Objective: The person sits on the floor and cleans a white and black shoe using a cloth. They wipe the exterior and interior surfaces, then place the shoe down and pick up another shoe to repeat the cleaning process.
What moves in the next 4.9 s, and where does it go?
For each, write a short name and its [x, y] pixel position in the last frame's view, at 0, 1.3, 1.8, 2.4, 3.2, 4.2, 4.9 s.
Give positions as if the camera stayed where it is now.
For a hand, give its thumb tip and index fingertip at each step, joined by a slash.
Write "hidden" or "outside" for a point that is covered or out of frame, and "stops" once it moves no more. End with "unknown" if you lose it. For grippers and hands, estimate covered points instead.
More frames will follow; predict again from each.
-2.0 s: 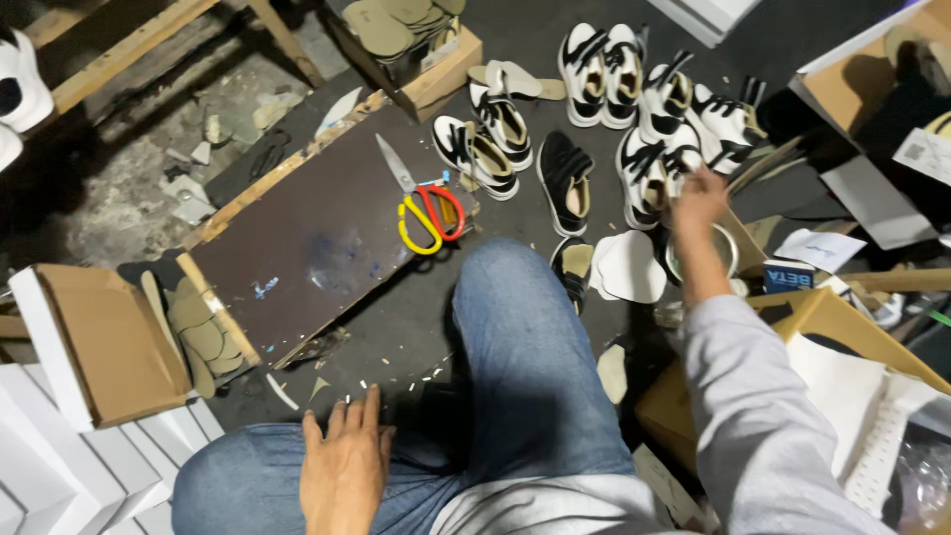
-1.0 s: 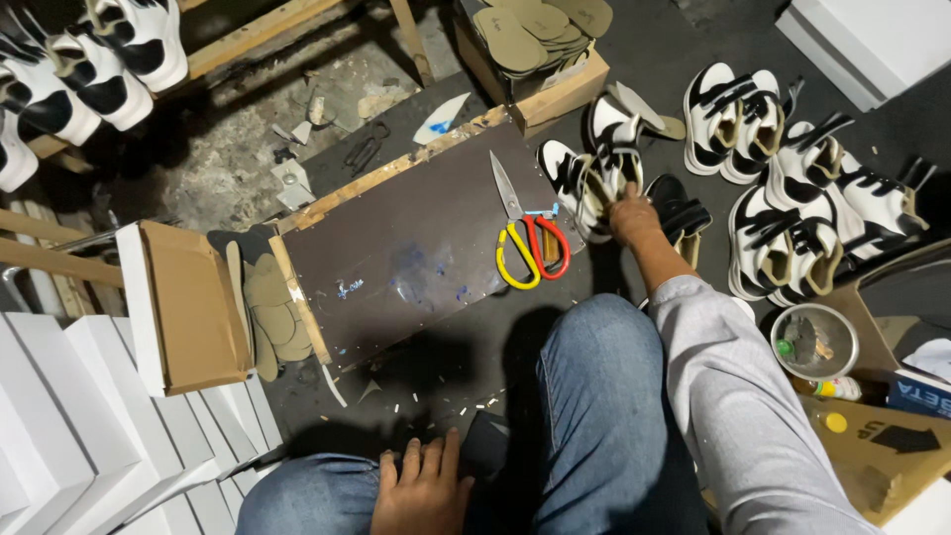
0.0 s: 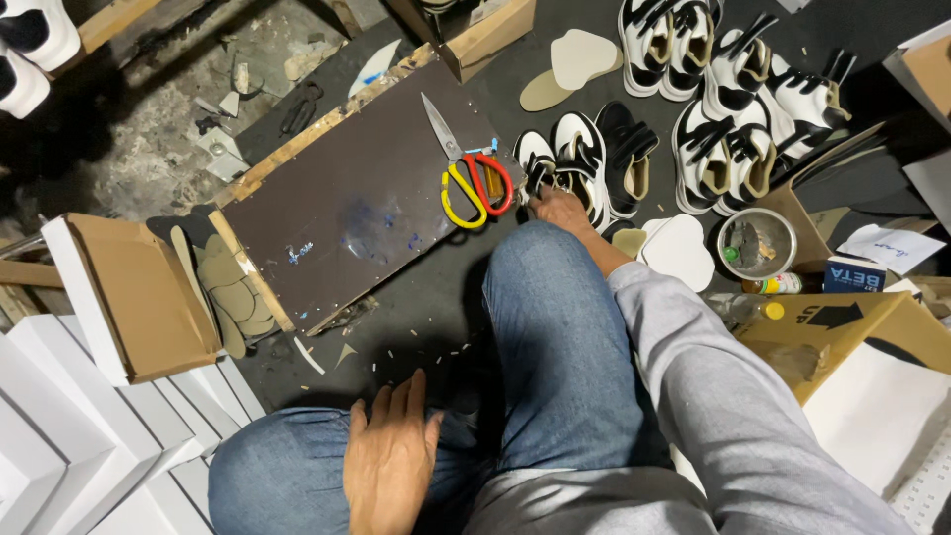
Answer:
white and black strap shoe: [581, 166] [607, 168] [512, 304] [508, 340] [491, 347] stops
beige cleaning cloth: [652, 364] [652, 364] [652, 364] [652, 364] [653, 363] [835, 308] [782, 305]
left hand: [441, 428]/[419, 381] [442, 421]/[425, 382] [468, 363]/[487, 329] [489, 388]/[524, 390] [484, 385]/[504, 392] [453, 384]/[479, 379] [460, 383]/[484, 378]
right hand: [531, 216]/[534, 215] [619, 213]/[621, 181] [550, 534]/[540, 520] [673, 301]/[682, 283] [648, 381]/[670, 368] [836, 323]/[849, 308] [801, 308]/[796, 299]

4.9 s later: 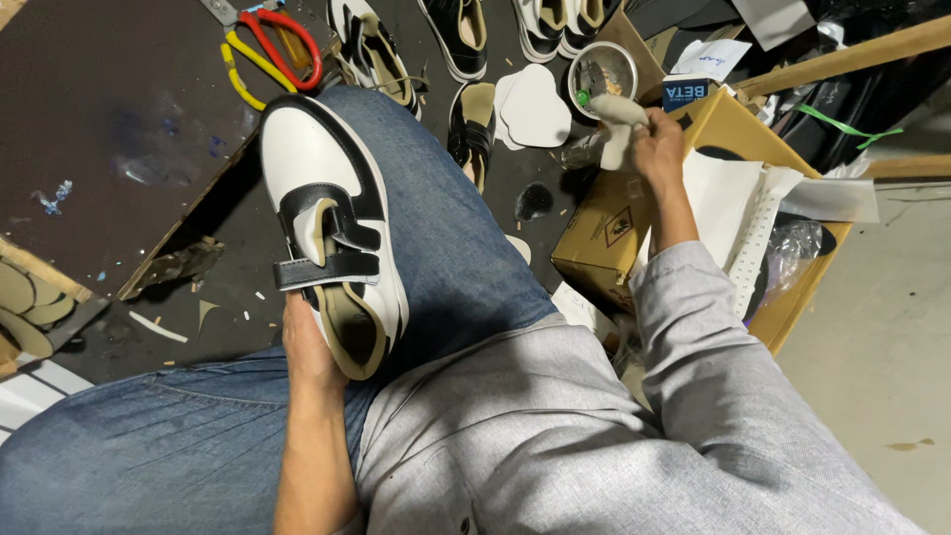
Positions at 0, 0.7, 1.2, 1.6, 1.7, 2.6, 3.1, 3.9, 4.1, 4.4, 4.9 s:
white and black strap shoe: [331, 233] [336, 227] [343, 225] [338, 229] [336, 228] [316, 231] [337, 221] [388, 259] [392, 257] stops
beige cleaning cloth: [617, 123] [621, 126] [626, 113] [628, 119] [629, 113] [606, 84] [578, 141] [507, 87] [366, 149] [372, 190] [365, 163]
clear plastic bottle with yellow cap: [585, 152] [585, 152] [580, 151] [573, 155] [569, 155] [534, 126] [543, 183] [534, 196] stops
left hand: [289, 280]/[328, 271] [350, 276]/[340, 264] [291, 290]/[327, 279] [353, 304]/[334, 256] [336, 297]/[336, 260] [291, 314]/[310, 274] [346, 296]/[317, 245] [354, 314]/[369, 270] [366, 306]/[371, 258] [370, 306]/[369, 259] [382, 300]/[376, 256]
right hand: [635, 126]/[630, 118] [612, 139]/[628, 138] [621, 128]/[638, 124] [630, 133]/[647, 124] [637, 137]/[648, 123] [626, 95]/[629, 94] [581, 148]/[593, 135] [560, 106]/[555, 89] [416, 165]/[402, 144] [427, 231]/[415, 210] [436, 233]/[417, 181]

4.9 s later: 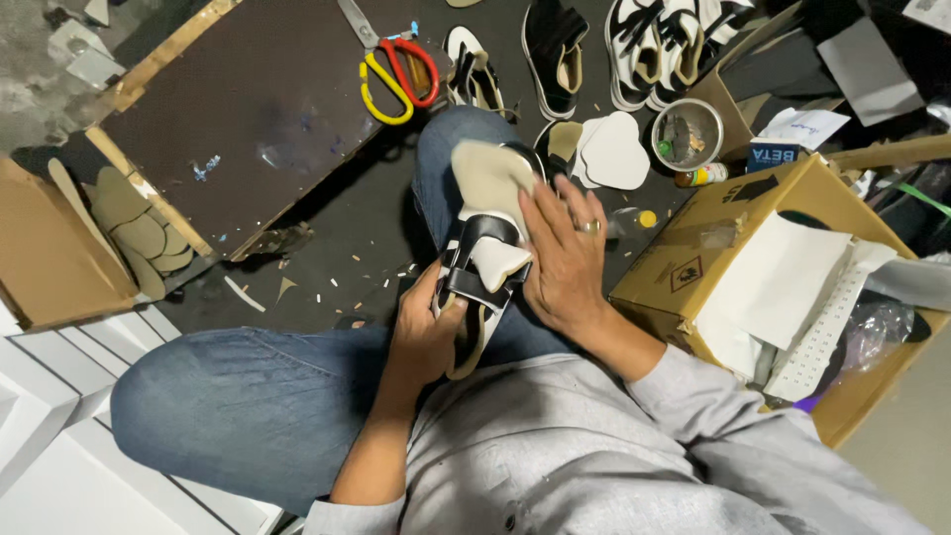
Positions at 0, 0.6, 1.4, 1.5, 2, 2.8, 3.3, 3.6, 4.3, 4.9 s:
white and black strap shoe: [484, 260] [490, 253] [498, 282] [503, 279] [514, 271] [508, 281] [502, 276] [501, 272] [489, 254] [486, 253]
beige cleaning cloth: [490, 175] [508, 152] [463, 237] [473, 227] [517, 199] [503, 234] [502, 230] [497, 205] [486, 147] [498, 143]
left hand: [468, 300]/[467, 261] [474, 302]/[474, 260] [497, 326]/[470, 265] [512, 327]/[474, 260] [512, 334]/[474, 260] [512, 335]/[479, 280] [491, 329]/[479, 289] [496, 323]/[472, 249] [462, 297]/[470, 283] [468, 297]/[474, 289]
right hand: [530, 247]/[523, 199] [529, 219]/[527, 169] [514, 252]/[481, 246] [526, 247]/[498, 235] [569, 228]/[547, 203] [557, 265]/[525, 240] [560, 265]/[529, 234] [544, 250]/[522, 206] [524, 200]/[506, 152] [526, 208]/[515, 164]

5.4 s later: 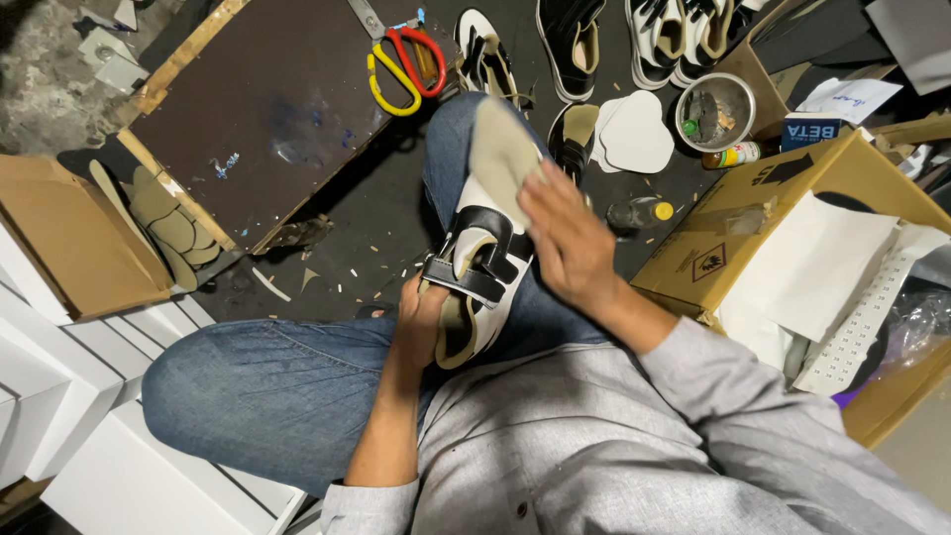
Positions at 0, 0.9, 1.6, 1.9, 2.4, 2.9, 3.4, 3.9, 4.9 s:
white and black strap shoe: [480, 260] [482, 250] [456, 263] [479, 250] [506, 289] [523, 296] [535, 285] [558, 301] [545, 279]
beige cleaning cloth: [502, 153] [445, 173] [473, 187] [485, 141] [488, 211] [498, 218] [507, 218] [535, 238] [640, 195]
left hand: [440, 286]/[453, 296] [444, 292]/[453, 272] [420, 289]/[437, 276] [462, 290]/[467, 285] [528, 333]/[474, 266] [533, 337]/[487, 267] [548, 324]/[491, 264] [558, 339]/[510, 276] [531, 344]/[495, 280]
right hand: [528, 228]/[518, 204] [477, 157]/[456, 176] [503, 269]/[495, 254] [511, 204]/[492, 177] [526, 267]/[497, 260] [525, 269]/[512, 272] [589, 228]/[565, 216] [578, 282]/[552, 271] [678, 192]/[662, 207]

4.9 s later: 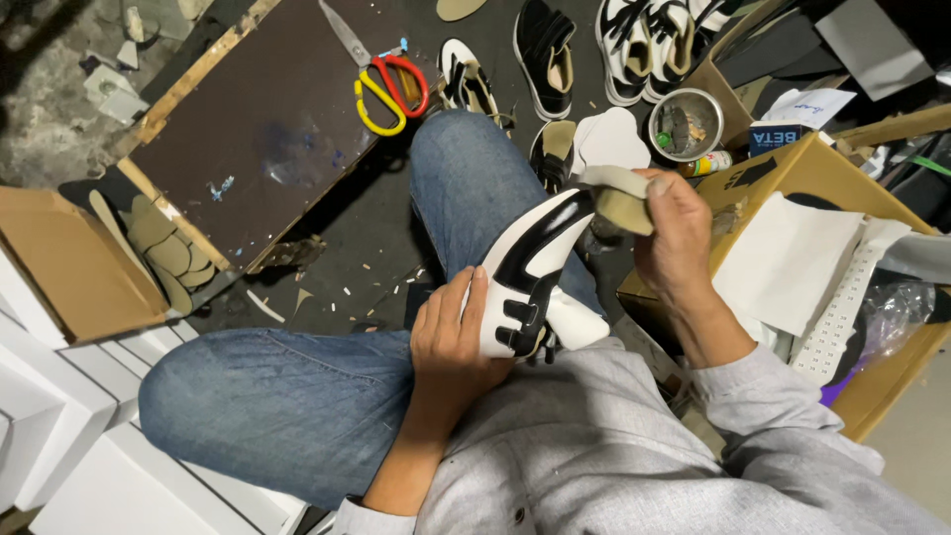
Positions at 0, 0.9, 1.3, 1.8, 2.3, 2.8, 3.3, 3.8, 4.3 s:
white and black strap shoe: [530, 275] [493, 242] [478, 248] [486, 249] [480, 242] [468, 243] [450, 233] [403, 215] [399, 217]
beige cleaning cloth: [620, 199] [543, 145] [526, 155] [518, 205] [506, 213] [502, 215] [478, 265] [482, 284] [455, 304]
left hand: [519, 337]/[484, 278] [484, 306]/[462, 244] [427, 289]/[436, 300] [464, 294]/[463, 261] [483, 324]/[479, 324] [398, 255]/[433, 232] [380, 264]/[399, 230] [367, 262]/[375, 230] [360, 265]/[364, 228]
right hand: [654, 195]/[641, 209] [539, 192]/[553, 182] [531, 183]/[527, 187] [531, 215]/[529, 221] [517, 223]/[513, 227] [525, 226]/[514, 230] [485, 276]/[482, 287] [478, 314]/[487, 320] [467, 306]/[468, 316]

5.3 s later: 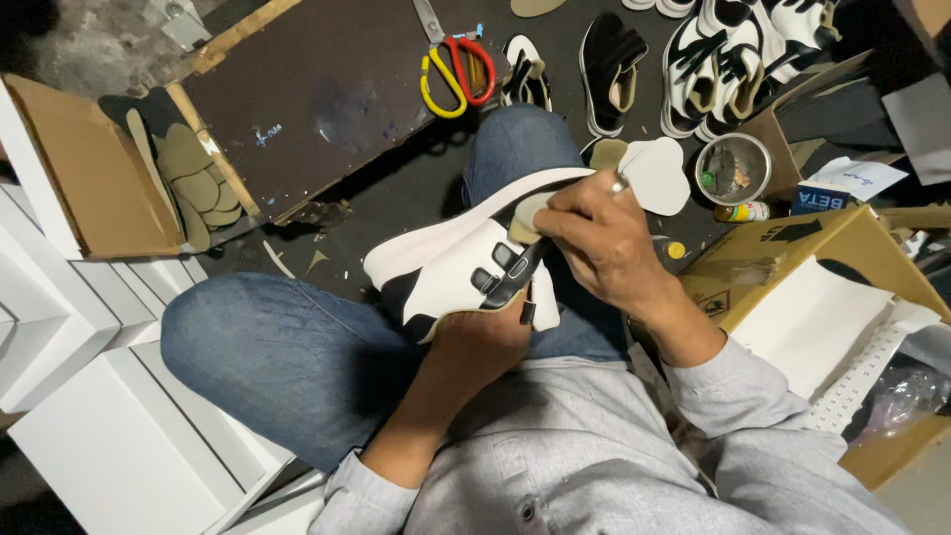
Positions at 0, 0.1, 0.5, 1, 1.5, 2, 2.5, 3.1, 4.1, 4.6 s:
white and black strap shoe: [468, 260] [472, 262] [471, 248] [486, 253] [490, 255] [486, 243] [478, 220] [476, 236] [455, 246] [440, 251]
beige cleaning cloth: [529, 217] [547, 207] [532, 232] [536, 261] [538, 260] [518, 245] [527, 205] [493, 253] [523, 206] [481, 220]
left hand: [521, 295]/[525, 296] [526, 299]/[524, 325] [526, 289]/[519, 315] [533, 296]/[529, 308] [524, 309]/[527, 313] [514, 305]/[523, 299] [520, 326]/[516, 257] [424, 239]/[479, 217] [424, 275]/[464, 231] [451, 287]/[461, 240]
right hand: [546, 226]/[535, 235] [565, 217]/[555, 215] [561, 237]/[545, 249] [564, 289]/[543, 284] [562, 274]/[545, 274] [554, 254]/[532, 256] [550, 219]/[538, 224] [518, 279]/[501, 272] [545, 227]/[530, 226] [502, 251]/[488, 252]

